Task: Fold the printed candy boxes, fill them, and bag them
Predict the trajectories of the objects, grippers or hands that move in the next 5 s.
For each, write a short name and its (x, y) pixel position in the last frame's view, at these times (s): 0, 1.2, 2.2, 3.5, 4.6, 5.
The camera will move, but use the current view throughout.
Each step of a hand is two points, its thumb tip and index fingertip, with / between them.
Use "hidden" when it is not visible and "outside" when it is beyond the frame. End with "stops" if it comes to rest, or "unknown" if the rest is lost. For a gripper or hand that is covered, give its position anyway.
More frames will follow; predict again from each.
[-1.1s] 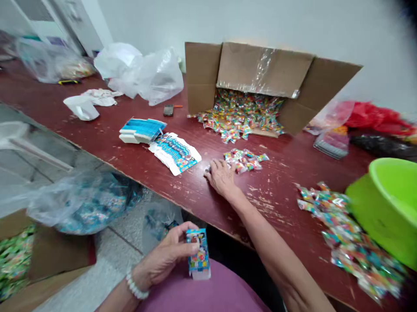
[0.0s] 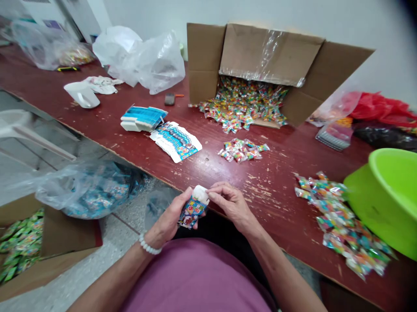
blue printed candy box: (194, 210) (194, 214) (177, 208) hidden hidden hidden
blue printed candy box: (187, 151) (187, 151) (187, 151) (189, 158) (203, 200) (210, 199)
left hand: (195, 189)/(206, 200) (194, 187)/(207, 193) (178, 190)/(188, 189) (190, 160)/(184, 160) (218, 208)/(214, 206) (212, 204)/(205, 183)
right hand: (209, 195)/(208, 198) (203, 202)/(199, 204) (198, 207)/(196, 190) (214, 187)/(217, 178) (213, 194)/(210, 195) (220, 191)/(219, 188)

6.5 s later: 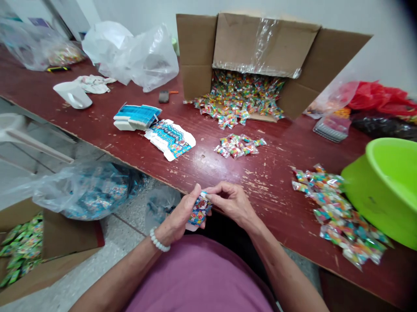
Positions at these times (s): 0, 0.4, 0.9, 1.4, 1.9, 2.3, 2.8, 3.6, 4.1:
blue printed candy box: (199, 211) (199, 207) (182, 239) (195, 210) (196, 210) (198, 210) (194, 211) (193, 212) (172, 202)
small wrapped candy packet: hidden hidden (237, 156) (225, 175) (205, 203) hidden hidden hidden hidden
left hand: (200, 184)/(216, 193) (207, 193)/(208, 186) (181, 242)/(188, 232) (199, 214)/(198, 207) (197, 192)/(206, 194) (203, 192)/(209, 193) (200, 192)/(206, 190) (193, 185)/(211, 191) (172, 186)/(180, 182)
right hand: (206, 195)/(206, 198) (220, 171)/(216, 174) (232, 159)/(235, 157) (209, 204)/(203, 205) (204, 200)/(208, 190) (201, 199)/(204, 194) (198, 200)/(201, 198) (200, 199)/(201, 202) (207, 197)/(210, 180)

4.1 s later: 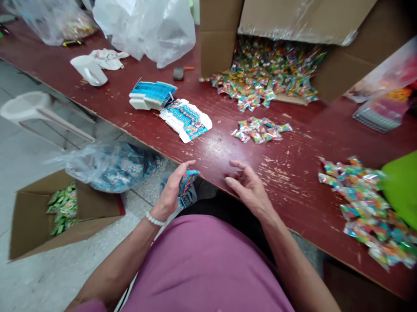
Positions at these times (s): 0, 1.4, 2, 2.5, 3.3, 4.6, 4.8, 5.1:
blue printed candy box: (197, 130) (196, 129) (207, 185) (204, 179) (211, 170) (215, 190) stops
left hand: (189, 167)/(196, 164) (193, 135)/(184, 126) (214, 200)/(222, 197) (221, 193)/(217, 193) (217, 168)/(213, 155) (218, 165)/(230, 182) (219, 167)/(225, 193) (220, 169)/(223, 195)
right hand: (224, 180)/(227, 164) (235, 177)/(232, 175) (214, 167)/(213, 162) (215, 175)/(222, 156) (220, 159)/(222, 155) (222, 173)/(217, 174) (226, 171)/(222, 175) (226, 172)/(222, 177)

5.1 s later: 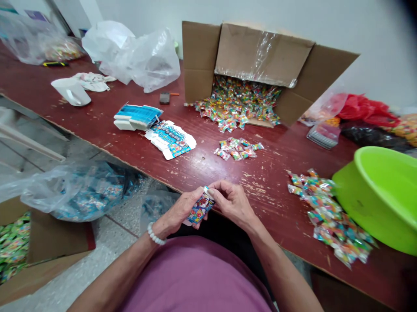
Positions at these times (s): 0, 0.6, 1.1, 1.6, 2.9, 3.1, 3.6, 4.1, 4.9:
blue printed candy box: (199, 209) (196, 209) (196, 205) (200, 206) (200, 208) (203, 197) (185, 184) (197, 197) (202, 205)
small wrapped candy packet: hidden hidden hidden hidden (223, 151) (223, 151) (217, 160) (214, 193) hidden
left hand: (204, 188)/(208, 213) (198, 186)/(212, 196) (196, 183)/(207, 199) (199, 186)/(211, 198) (204, 186)/(210, 183) (211, 191)/(210, 184) (189, 182)/(181, 175) (202, 196)/(197, 188) (208, 188)/(213, 195)
right hand: (210, 190)/(207, 194) (204, 195)/(197, 195) (206, 192)/(203, 188) (207, 193)/(204, 191) (207, 195)/(203, 195) (222, 163)/(218, 162) (218, 160)/(222, 162) (215, 187)/(211, 184) (207, 192)/(206, 192)

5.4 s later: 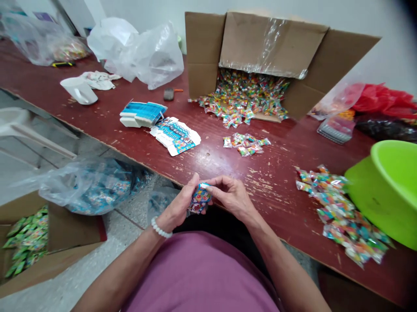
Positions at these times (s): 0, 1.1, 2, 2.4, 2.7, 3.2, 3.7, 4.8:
blue printed candy box: (185, 144) (185, 144) (185, 144) (204, 188) (201, 199) (201, 188) (207, 195) (203, 199)
right hand: (204, 188)/(203, 187) (200, 195)/(200, 190) (204, 187)/(204, 185) (212, 175)/(211, 174) (208, 184)/(203, 180) (210, 183)/(208, 183) (216, 179)/(215, 182) (210, 182)/(208, 185)

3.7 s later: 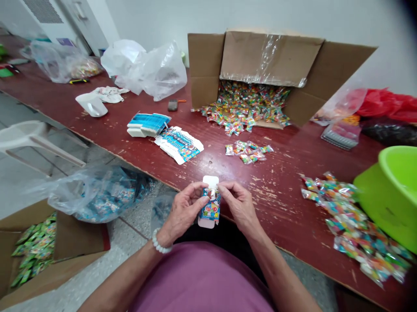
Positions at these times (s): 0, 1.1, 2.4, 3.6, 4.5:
blue printed candy box: (210, 204) (205, 208) (207, 196) (203, 215) (200, 218)
small wrapped candy packet: hidden hidden (246, 154) (214, 204) hidden
left hand: (212, 198)/(210, 187) (205, 185)/(217, 207) (211, 190)/(211, 187) (207, 221)/(213, 210) (202, 195)/(216, 210)
right hand: (218, 188)/(217, 191) (212, 190)/(210, 194) (241, 158)/(241, 155) (217, 206)/(211, 199) (211, 204)/(206, 202)

